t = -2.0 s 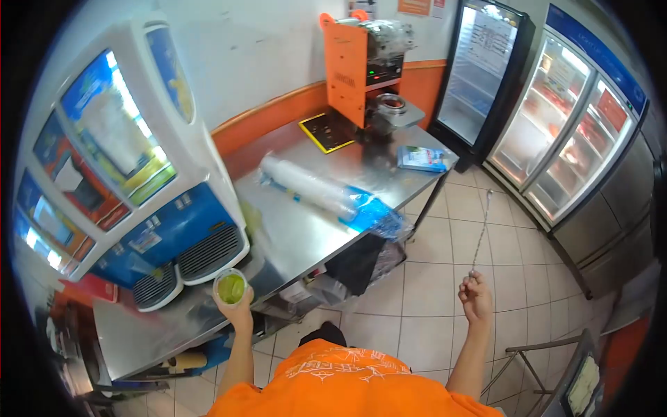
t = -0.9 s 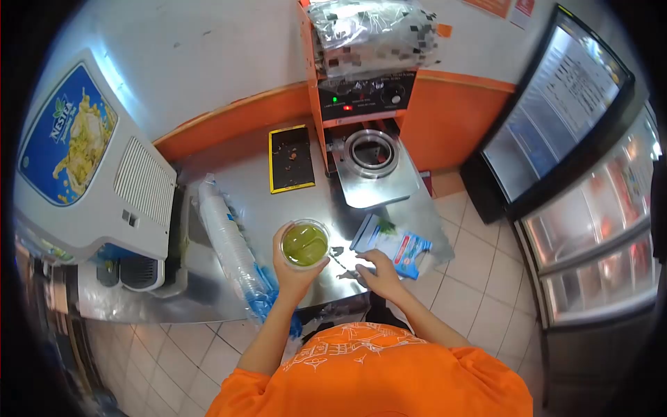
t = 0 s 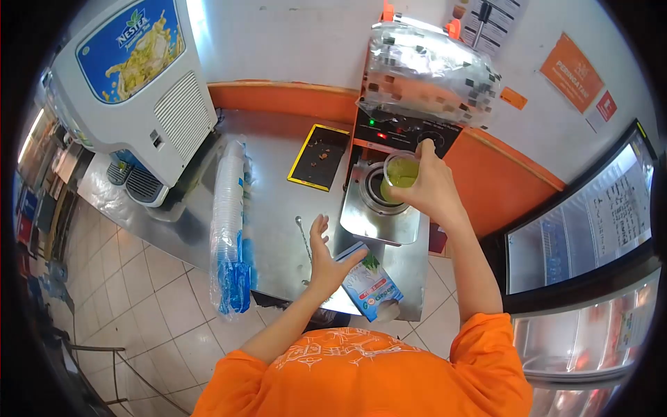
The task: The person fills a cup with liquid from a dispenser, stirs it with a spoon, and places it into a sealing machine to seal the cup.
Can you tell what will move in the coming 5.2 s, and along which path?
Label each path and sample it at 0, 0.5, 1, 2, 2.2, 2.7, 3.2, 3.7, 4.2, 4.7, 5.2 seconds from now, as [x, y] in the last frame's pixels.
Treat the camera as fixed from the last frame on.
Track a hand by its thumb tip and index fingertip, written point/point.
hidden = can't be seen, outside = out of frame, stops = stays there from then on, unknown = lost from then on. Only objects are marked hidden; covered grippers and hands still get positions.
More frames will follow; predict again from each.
clear plastic cup of green drink: [400, 175] [384, 184] [385, 159] hidden hidden hidden hidden hidden hidden hidden hidden
sliding metal cup tray of the sealer: [380, 203] [380, 203] [384, 176] [387, 169] stops
left hand: [365, 253]/[321, 216] [356, 236]/[364, 235] [352, 195]/[364, 192] [306, 269]/[285, 258] [310, 268]/[284, 257] [312, 270]/[286, 258] [314, 271]/[286, 260] [313, 270]/[287, 260] [311, 272]/[290, 260] [311, 272]/[292, 260] [313, 272]/[300, 264]
right hand: [396, 190]/[418, 158] [376, 197]/[398, 172] [387, 221]/[392, 212] [493, 86]/[505, 61] [478, 24]/[488, 11] [459, 24]/[472, 18] [455, 43]/[471, 34] [459, 54]/[482, 44] [429, 82]/[462, 70] [427, 83]/[468, 79] [448, 110]/[453, 81]

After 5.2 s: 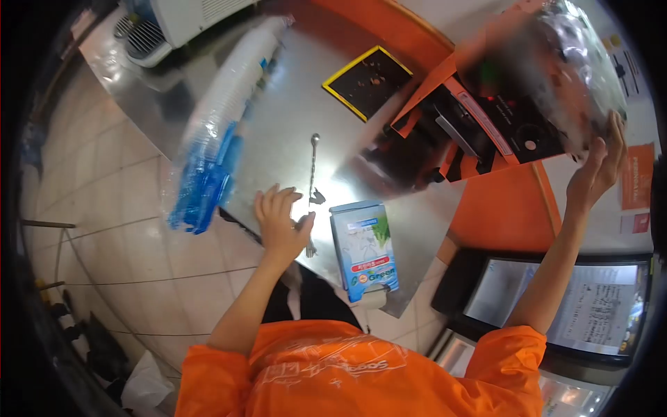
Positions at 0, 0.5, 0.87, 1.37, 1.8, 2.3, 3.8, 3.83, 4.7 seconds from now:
long twisted metal bar spoon: [313, 193] [313, 193] [305, 183] [368, 191] [388, 201] hidden hidden hidden hidden
left hand: [310, 215]/[299, 198] [316, 236]/[304, 217] [289, 230]/[283, 227] [344, 246]/[345, 241] [359, 256]/[358, 248] unknown
right hand: [602, 135]/[615, 113] [552, 193]/[585, 177] [464, 226]/[482, 215] unknown

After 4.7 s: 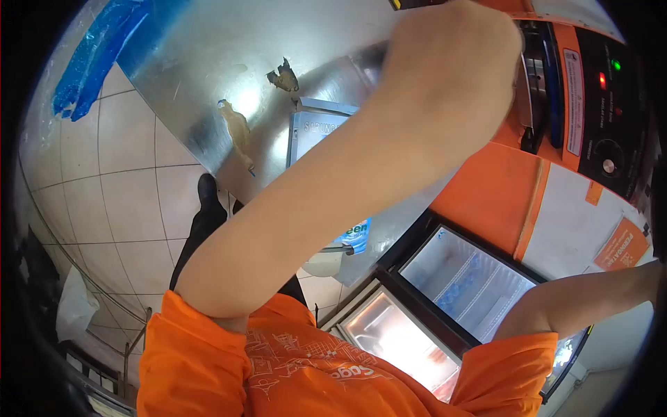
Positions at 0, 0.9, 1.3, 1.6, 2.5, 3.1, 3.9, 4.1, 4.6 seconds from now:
long twisted metal bar spoon: hidden [292, 59] [308, 57] [309, 55] [308, 62] [306, 62] [303, 65] [305, 61] [459, 74]
left hand: [496, 69]/[488, 64] [234, 137]/[232, 106] [240, 132]/[240, 101] [243, 136]/[242, 103] [237, 134]/[239, 104] [236, 135]/[239, 108] [233, 135]/[238, 105] [232, 133]/[237, 103] [447, 61]/outside

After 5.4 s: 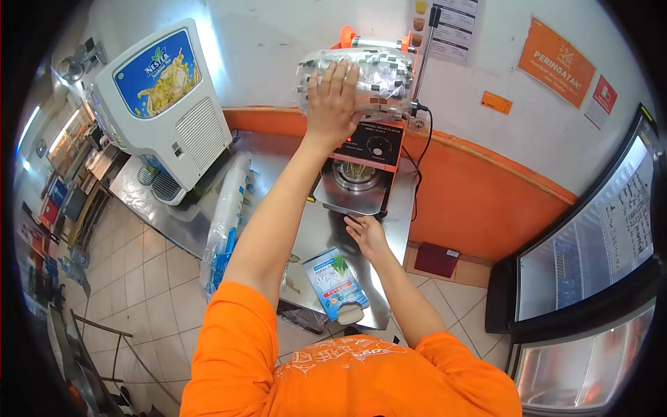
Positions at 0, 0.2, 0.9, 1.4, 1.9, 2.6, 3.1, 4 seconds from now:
long twisted metal bar spoon: hidden hidden [290, 241] [281, 254] [377, 233] [390, 213] [389, 218] [376, 209]
left hand: [361, 111]/[357, 67] [355, 116]/[356, 74] [296, 258]/[284, 254] [290, 274]/[288, 276] [363, 264]/[357, 249] [333, 268]/[330, 256] [333, 273]/[333, 265] [340, 278]/[341, 270]
right hand: [360, 217]/[356, 213] [360, 218]/[356, 213] [363, 209]/[362, 206] [325, 281]/[324, 279] [387, 275]/[382, 276] [407, 239]/[403, 244] [403, 238]/[400, 244] [396, 230]/[394, 237]

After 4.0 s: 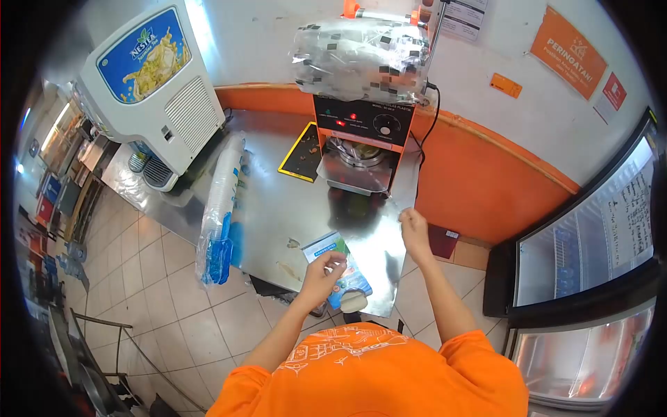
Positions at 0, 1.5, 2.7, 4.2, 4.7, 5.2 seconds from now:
long twisted metal bar spoon: [381, 192] [372, 186] [328, 256] [297, 239] [273, 244] [273, 244]
left hand: [344, 267]/[345, 257] [343, 245]/[343, 237] [330, 255]/[331, 248] [302, 255]/[304, 251] [371, 40]/outside [389, 91]/[371, 40]
right hand: [402, 215]/[400, 222] [394, 220]/[392, 226] [352, 264]/[351, 269] [335, 260]/[334, 260] [373, 204]/[382, 214] [359, 204]/[360, 201]

